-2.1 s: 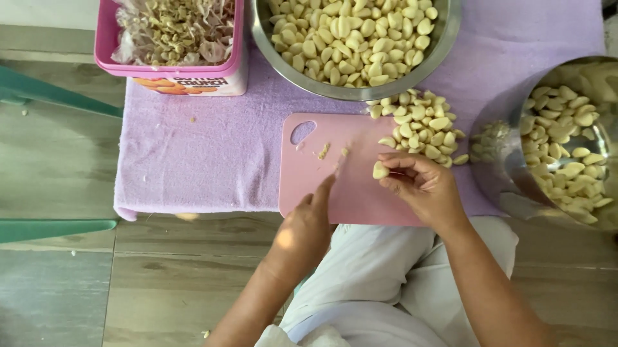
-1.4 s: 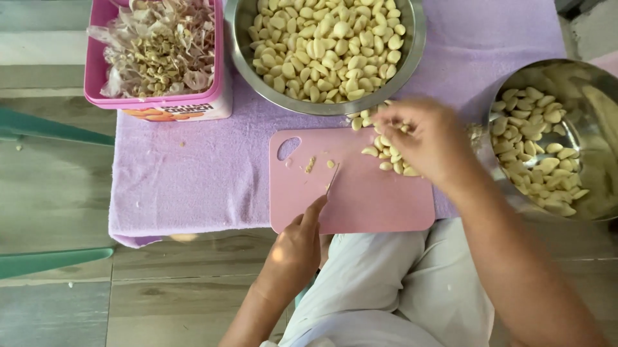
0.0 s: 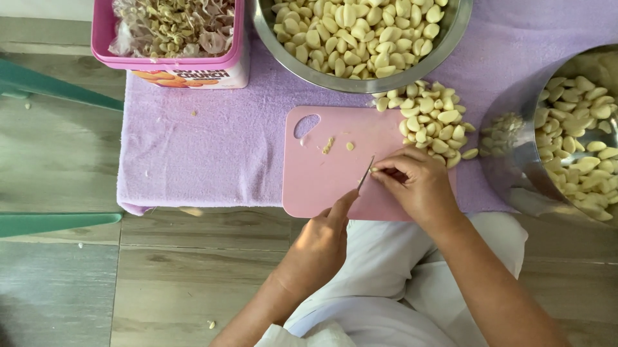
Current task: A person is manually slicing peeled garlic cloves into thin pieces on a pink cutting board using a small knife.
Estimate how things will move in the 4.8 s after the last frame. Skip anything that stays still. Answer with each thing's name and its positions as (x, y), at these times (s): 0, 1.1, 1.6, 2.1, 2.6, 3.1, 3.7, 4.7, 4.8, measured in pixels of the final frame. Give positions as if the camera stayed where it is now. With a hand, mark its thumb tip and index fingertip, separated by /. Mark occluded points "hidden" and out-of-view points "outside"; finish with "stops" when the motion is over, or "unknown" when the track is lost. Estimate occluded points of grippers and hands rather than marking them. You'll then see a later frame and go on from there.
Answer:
small paring knife: (359, 187) (349, 171) (351, 175) (359, 187) (362, 178) (354, 173) (350, 176) (358, 181) (358, 182)
peeled garlic clove: hidden (419, 121) (375, 169) (377, 170) (386, 174) (417, 180) stops
peeled garlic clove: hidden hidden hidden hidden hidden hidden (421, 142) (373, 160) (374, 161)
left hand: (339, 225)/(357, 194) (338, 217)/(342, 179) (327, 221)/(346, 183) (328, 234)/(353, 194) (326, 224)/(353, 187) (333, 216)/(348, 182) (329, 217)/(344, 185) (330, 225)/(353, 189) (331, 224)/(354, 189)
right hand: (372, 171)/(376, 167) (413, 133)/(416, 117) (378, 175)/(375, 167) (375, 175)/(376, 166) (384, 179)/(384, 173) (418, 143)/(413, 131) (414, 144)/(411, 131) (375, 162)/(374, 157) (375, 161)/(374, 157)

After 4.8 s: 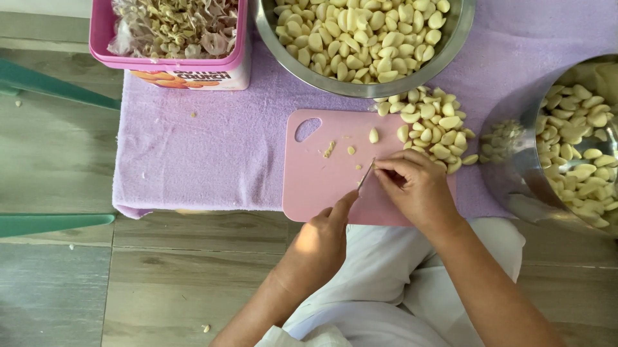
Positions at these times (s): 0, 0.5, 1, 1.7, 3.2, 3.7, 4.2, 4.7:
small paring knife: (359, 187) (358, 174) (350, 175) (357, 176) (351, 174) (361, 178) (362, 179) (357, 173)
peeled garlic clove: (377, 167) (389, 173) (400, 178) (400, 178) (400, 178) hidden hidden hidden
peeled garlic clove: (374, 136) (374, 136) (371, 151) (373, 153) (415, 180) hidden hidden hidden
peeled garlic clove: hidden hidden hidden hidden (395, 150) (379, 157) (379, 158) (386, 169)
left hand: (332, 229)/(355, 194) (330, 224)/(354, 181) (334, 212)/(345, 182) (340, 213)/(352, 186) (327, 222)/(345, 182) (335, 224)/(353, 185) (334, 230)/(355, 188) (331, 224)/(351, 182)
right hand: (376, 167)/(376, 162) (388, 176)/(384, 169) (376, 152)/(368, 149) (376, 160)/(373, 156) (395, 154)/(396, 150) (380, 163)/(379, 157) (379, 163)/(382, 156) (388, 173)/(390, 166)

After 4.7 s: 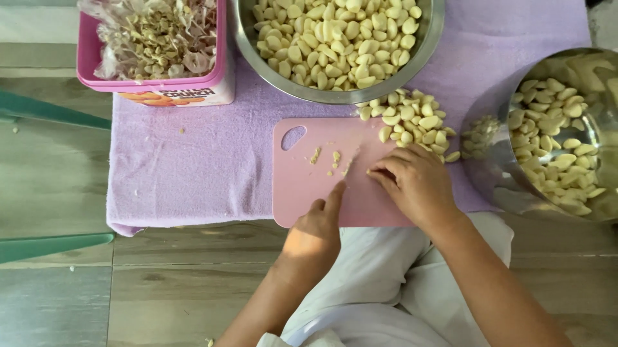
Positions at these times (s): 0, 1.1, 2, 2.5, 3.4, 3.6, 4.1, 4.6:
small paring knife: (344, 177) (345, 190) (359, 185) (361, 186) (362, 182) (364, 186) (359, 180) (368, 186)
left hand: (321, 228)/(339, 187) (337, 210)/(342, 186) (356, 200)/(359, 170) (357, 203)/(360, 172) (357, 199)/(363, 179) (356, 201)/(365, 182) (354, 196)/(358, 171) (364, 198)/(374, 172)

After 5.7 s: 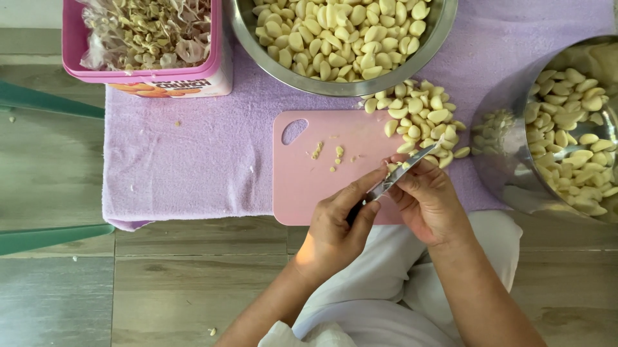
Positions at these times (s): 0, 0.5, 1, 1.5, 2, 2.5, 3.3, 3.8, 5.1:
small paring knife: (381, 187) (377, 181) (369, 180) (336, 159) (337, 160) (337, 161) (333, 162) (343, 182) (359, 182)
peeled garlic clove: (395, 168) (395, 162) (390, 172) (416, 176) hidden hidden hidden hidden hidden
handful of peeled garlic cloves: hidden hidden hidden (410, 182) (398, 187) (400, 193) hidden hidden hidden
peeled garlic clove: hidden hidden hidden hidden hidden hidden hidden (399, 152) (377, 169)
left hand: (377, 200)/(388, 167) (374, 193)/(386, 160) (367, 192)/(378, 163) (324, 178)/(333, 155) (324, 185)/(337, 156) (322, 188)/(334, 163) (315, 187)/(325, 165) (333, 207)/(336, 188) (332, 224)/(351, 191)
right hand: (396, 173)/(392, 158) (397, 171)/(392, 156) (397, 174)/(391, 157) (434, 173)/(429, 154) (386, 189)/(388, 175) (389, 198)/(389, 184) (433, 61)/(433, 32) (399, 155)/(402, 150) (378, 178)/(378, 166)

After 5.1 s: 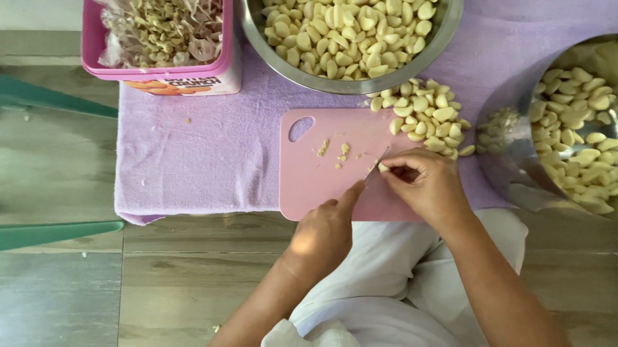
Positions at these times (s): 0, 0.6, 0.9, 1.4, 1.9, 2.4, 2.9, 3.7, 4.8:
small paring knife: (365, 179) (354, 177) (355, 178) (364, 184) (366, 185) (369, 180) (349, 185) (357, 178) (357, 186)
peeled garlic clove: (383, 167) (420, 185) stops
peeled garlic clove: hidden (415, 155) (391, 163) (387, 165) (389, 165) (389, 166) hidden hidden hidden
slim peeled garlic clove: hidden hidden hidden (393, 154) (383, 154) (383, 154) (378, 157) (385, 164) (378, 166)
left hand: (338, 220)/(357, 188) (336, 211)/(347, 185) (335, 212)/(346, 185) (340, 219)/(356, 190) (338, 223)/(356, 195) (336, 221)/(360, 189) (336, 227)/(340, 192) (331, 220)/(349, 184) (329, 231)/(349, 194)
right hand: (384, 176)/(385, 164) (420, 162)/(420, 155) (399, 171)/(394, 167) (390, 174)/(387, 168) (397, 174)/(388, 171) (398, 174)/(388, 173) (378, 158)/(385, 150) (391, 157)/(384, 154) (379, 166)/(381, 164)

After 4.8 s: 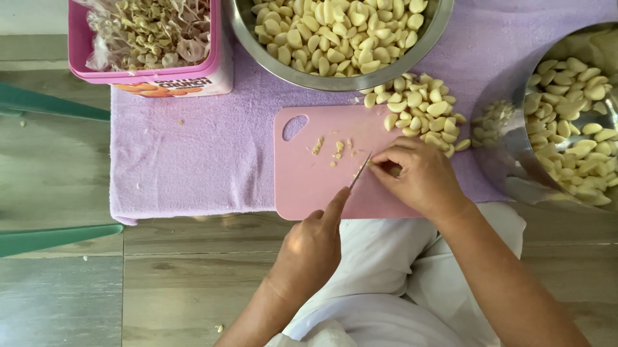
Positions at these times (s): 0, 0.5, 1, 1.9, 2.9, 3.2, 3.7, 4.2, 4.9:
small paring knife: (351, 184) (358, 176) (343, 172) (343, 179) (350, 180) (349, 173) stops
slim peeled garlic clove: (372, 163) (376, 164) (398, 173) (398, 173) (398, 173) (398, 173) (396, 177) hidden hidden
peeled garlic clove: hidden hidden (435, 140) (366, 164) (368, 162) (410, 149) hidden hidden hidden
handful of peeled garlic cloves: hidden hidden hidden hidden hidden hidden (408, 180) (439, 117) hidden
left hand: (325, 229)/(343, 192) (326, 227)/(348, 184) (326, 210)/(336, 178) (327, 215)/(337, 186) (333, 220)/(343, 188) (325, 217)/(342, 181) (333, 211)/(343, 181) stops
right hand: (373, 164)/(374, 161) (379, 167)/(381, 165) (439, 152)/(437, 137) (369, 163)/(372, 158) (368, 167)/(365, 156) (407, 159)/(404, 144) (398, 183)/(399, 169) (405, 110)/(407, 103) (434, 105)/(426, 100)

